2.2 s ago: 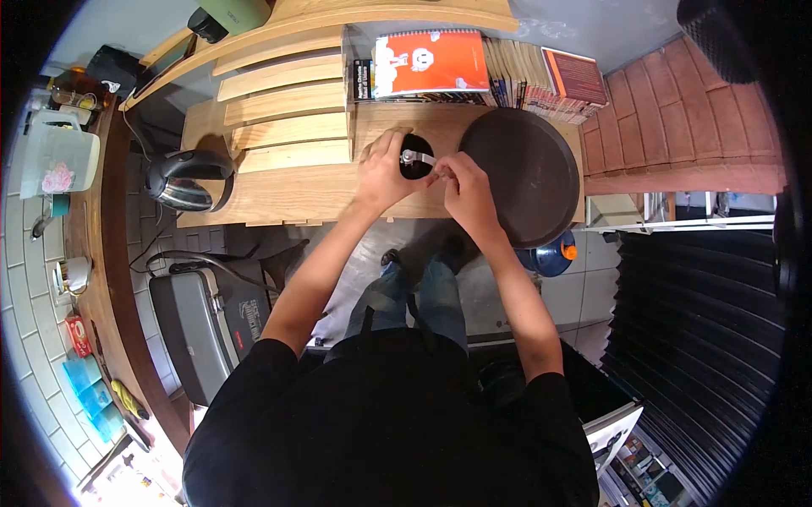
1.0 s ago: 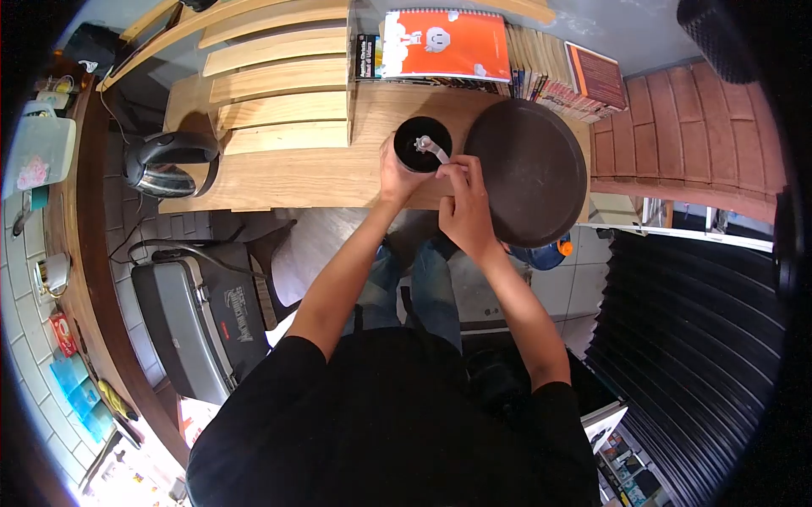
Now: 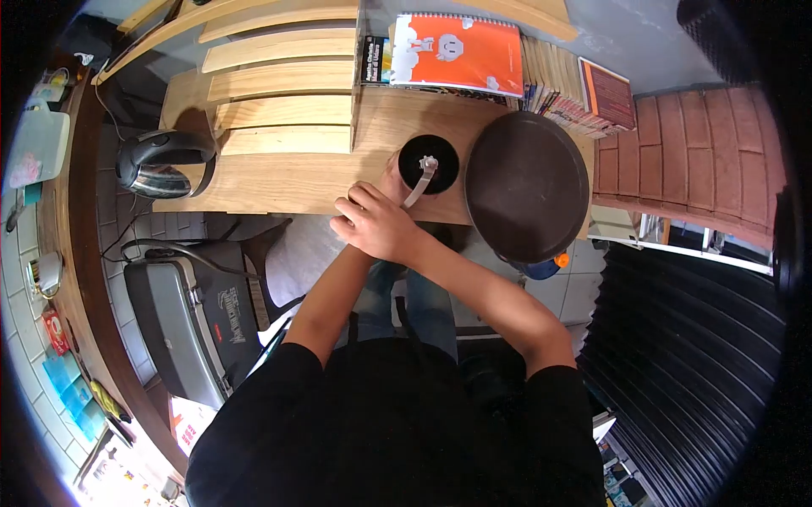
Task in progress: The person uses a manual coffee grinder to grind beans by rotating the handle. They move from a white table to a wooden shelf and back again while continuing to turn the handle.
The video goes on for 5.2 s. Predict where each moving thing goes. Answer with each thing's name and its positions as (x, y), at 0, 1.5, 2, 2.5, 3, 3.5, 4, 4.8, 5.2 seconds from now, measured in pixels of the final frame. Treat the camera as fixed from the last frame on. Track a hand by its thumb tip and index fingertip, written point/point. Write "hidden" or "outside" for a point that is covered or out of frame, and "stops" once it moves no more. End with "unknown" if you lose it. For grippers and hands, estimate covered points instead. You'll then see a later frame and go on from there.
black manual coffee grinder: (428, 165) (457, 168) (476, 191) (446, 356) (418, 387) (413, 455) outside outside outside
left hand: (435, 192)/(420, 155) (464, 189)/(441, 149) (470, 211)/(456, 160) (450, 414)/(480, 342) (386, 430)/(426, 353) (381, 473)/(420, 375) outside/(476, 456) outside outside
right hand: (345, 228)/(351, 224) (422, 98)/(414, 99) (469, 101)/(469, 102) (519, 268)/(512, 262) (524, 345)/(527, 345) outside outside outside outside

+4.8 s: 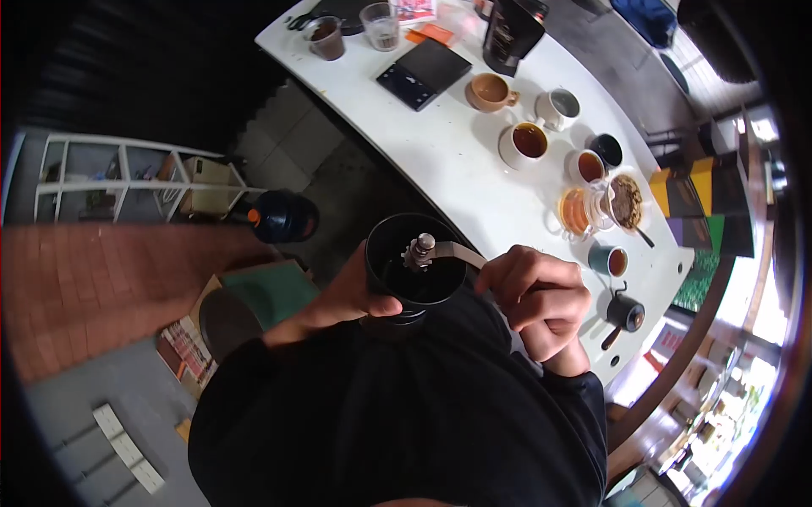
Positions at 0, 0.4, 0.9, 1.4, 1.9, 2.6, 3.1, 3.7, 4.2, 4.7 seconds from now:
black manual coffee grinder: (411, 270) (371, 158) (404, 189) (422, 314) (410, 218) (440, 210) (450, 229) (455, 190) (457, 183) (416, 210)
left hand: (406, 307)/(422, 232) (370, 193)/(409, 152) (386, 250)/(445, 207) (384, 305)/(451, 258) (371, 243)/(441, 186) (394, 220)/(467, 203) (388, 202)/(471, 187) (452, 229)/(473, 154) (469, 229)/(501, 184) (383, 250)/(447, 164)
right hand: (517, 303)/(510, 322) (340, 290)/(327, 260) (253, 262)/(268, 237) (264, 228)/(265, 209) (522, 224)/(521, 220) (353, 339)/(360, 323) (285, 346)/(295, 312) (424, 286)/(418, 287) (319, 227)/(329, 210) (444, 107)/(449, 117)

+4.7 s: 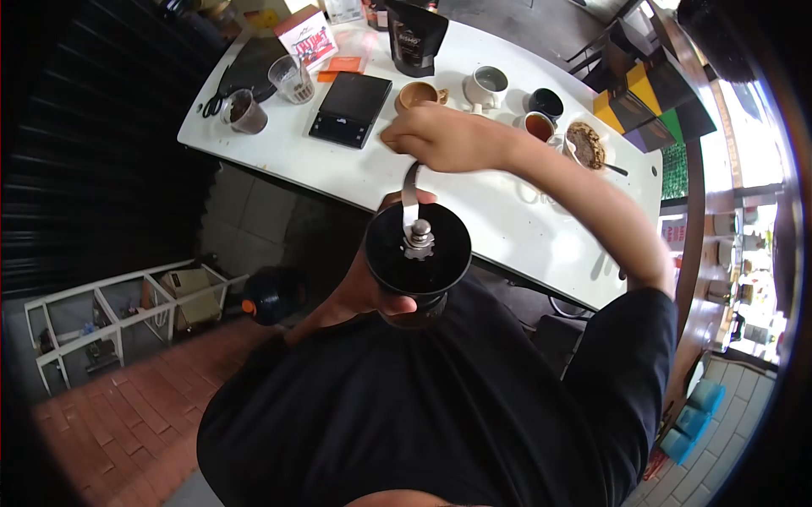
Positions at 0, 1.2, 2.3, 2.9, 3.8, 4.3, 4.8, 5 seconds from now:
black manual coffee grinder: (417, 256) (425, 239) (342, 185) (381, 173) (439, 190) (405, 220) (436, 207) (443, 260)
left hand: (412, 311)/(424, 199) (425, 286)/(447, 193) (327, 215)/(375, 161) (368, 158)/(388, 130) (415, 143)/(452, 170) (403, 185)/(438, 161) (366, 199)/(429, 193) (358, 212)/(431, 213)
right hand: (398, 146)/(405, 152) (334, 146)/(335, 148) (370, 314)/(362, 297) (458, 153)/(457, 158) (390, 308)/(402, 293) (415, 189)/(396, 189) (337, 275)/(334, 259) (309, 189)/(323, 189)

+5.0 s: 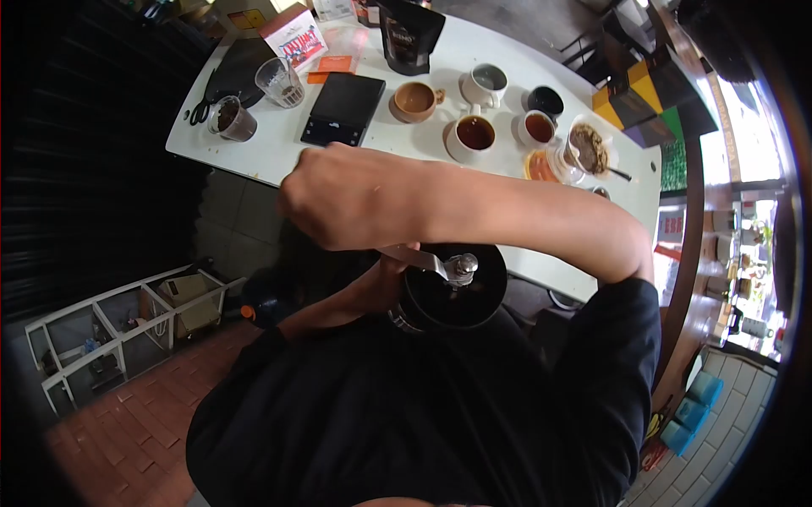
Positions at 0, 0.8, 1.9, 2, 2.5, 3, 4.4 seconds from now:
black manual coffee grinder: (449, 285) (411, 261) (379, 267) (375, 266) (404, 224) (404, 268) (403, 221)
left hand: (359, 237)/(433, 229) (378, 283)/(425, 217) (349, 292)/(396, 228) (343, 295)/(390, 226) (420, 316)/(433, 238) (387, 317)/(410, 227) (380, 263)/(414, 191)
right hand: (306, 220)/(321, 216) (440, 157)/(433, 154) (460, 349)/(469, 335) (448, 367)/(456, 352) (289, 335)/(291, 298) (345, 149)/(330, 146) (271, 171)/(287, 156)

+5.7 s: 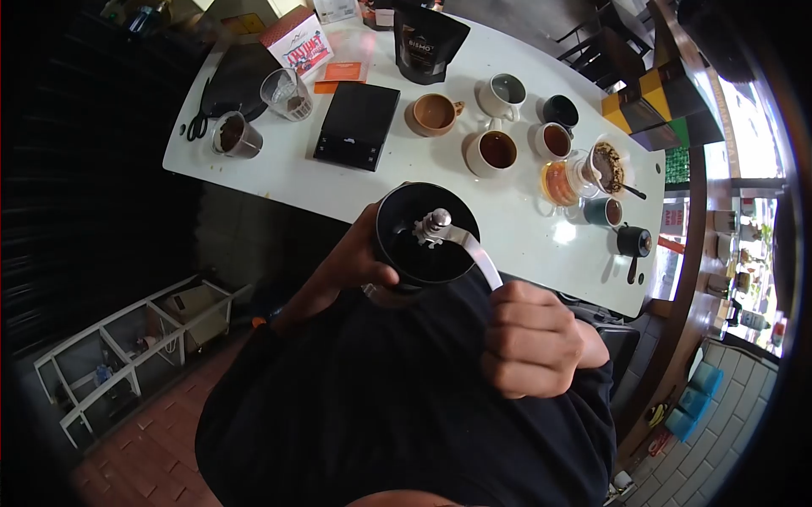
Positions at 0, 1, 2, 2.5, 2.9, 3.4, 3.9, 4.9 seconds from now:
black manual coffee grinder: (422, 242) (439, 277) (549, 334) (526, 340) (526, 355) (496, 325) (514, 325) (520, 326)
left hand: (391, 287)/(417, 198) (454, 256)/(453, 219) (521, 376)/(552, 292) (512, 367)/(528, 298) (522, 367)/(527, 314) (501, 324)/(494, 272) (510, 350)/(512, 287) (511, 336)/(515, 289)
right hand: (478, 351)/(497, 351) (517, 344)/(536, 324) (563, 401)/(567, 394) (523, 416)/(522, 420) (465, 325)/(446, 322) (542, 339)/(529, 346) (431, 283)/(417, 283) (492, 410)/(489, 415)

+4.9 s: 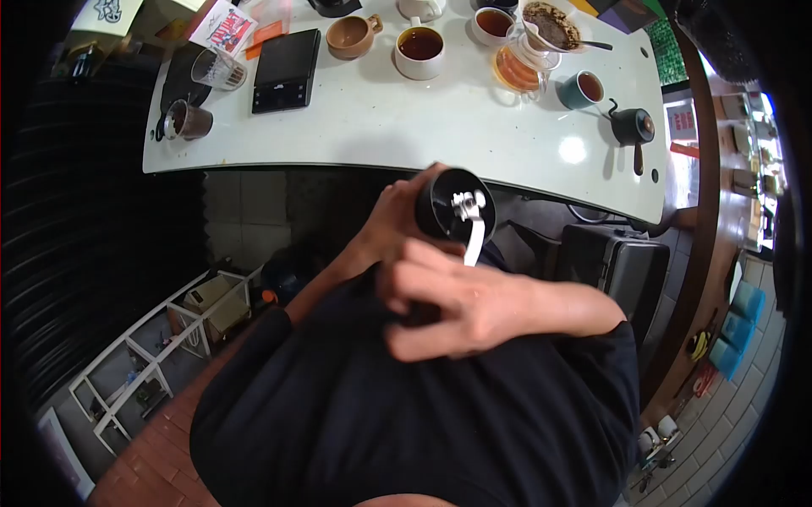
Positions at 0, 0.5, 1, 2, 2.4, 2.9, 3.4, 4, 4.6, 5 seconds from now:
black manual coffee grinder: (452, 210) (416, 209) (433, 203) (439, 196) (405, 207) (401, 194) (451, 166) (394, 180) (440, 192) (419, 188)
left hand: (462, 235)/(454, 174) (419, 267)/(423, 185) (438, 244)/(437, 172) (447, 220)/(429, 156) (376, 190)/(410, 164) (396, 188)/(420, 175) (443, 231)/(440, 180) (381, 200)/(412, 163) (433, 232)/(439, 164) (405, 219)/(422, 159)
right hand: (416, 329)/(402, 333) (440, 118)/(426, 118) (509, 162)/(501, 157) (497, 130)/(494, 131) (491, 171)/(491, 169) (474, 142)/(473, 140) (337, 258)/(323, 243) (480, 200)/(467, 195) (321, 133)/(323, 127) (499, 147)/(492, 144)

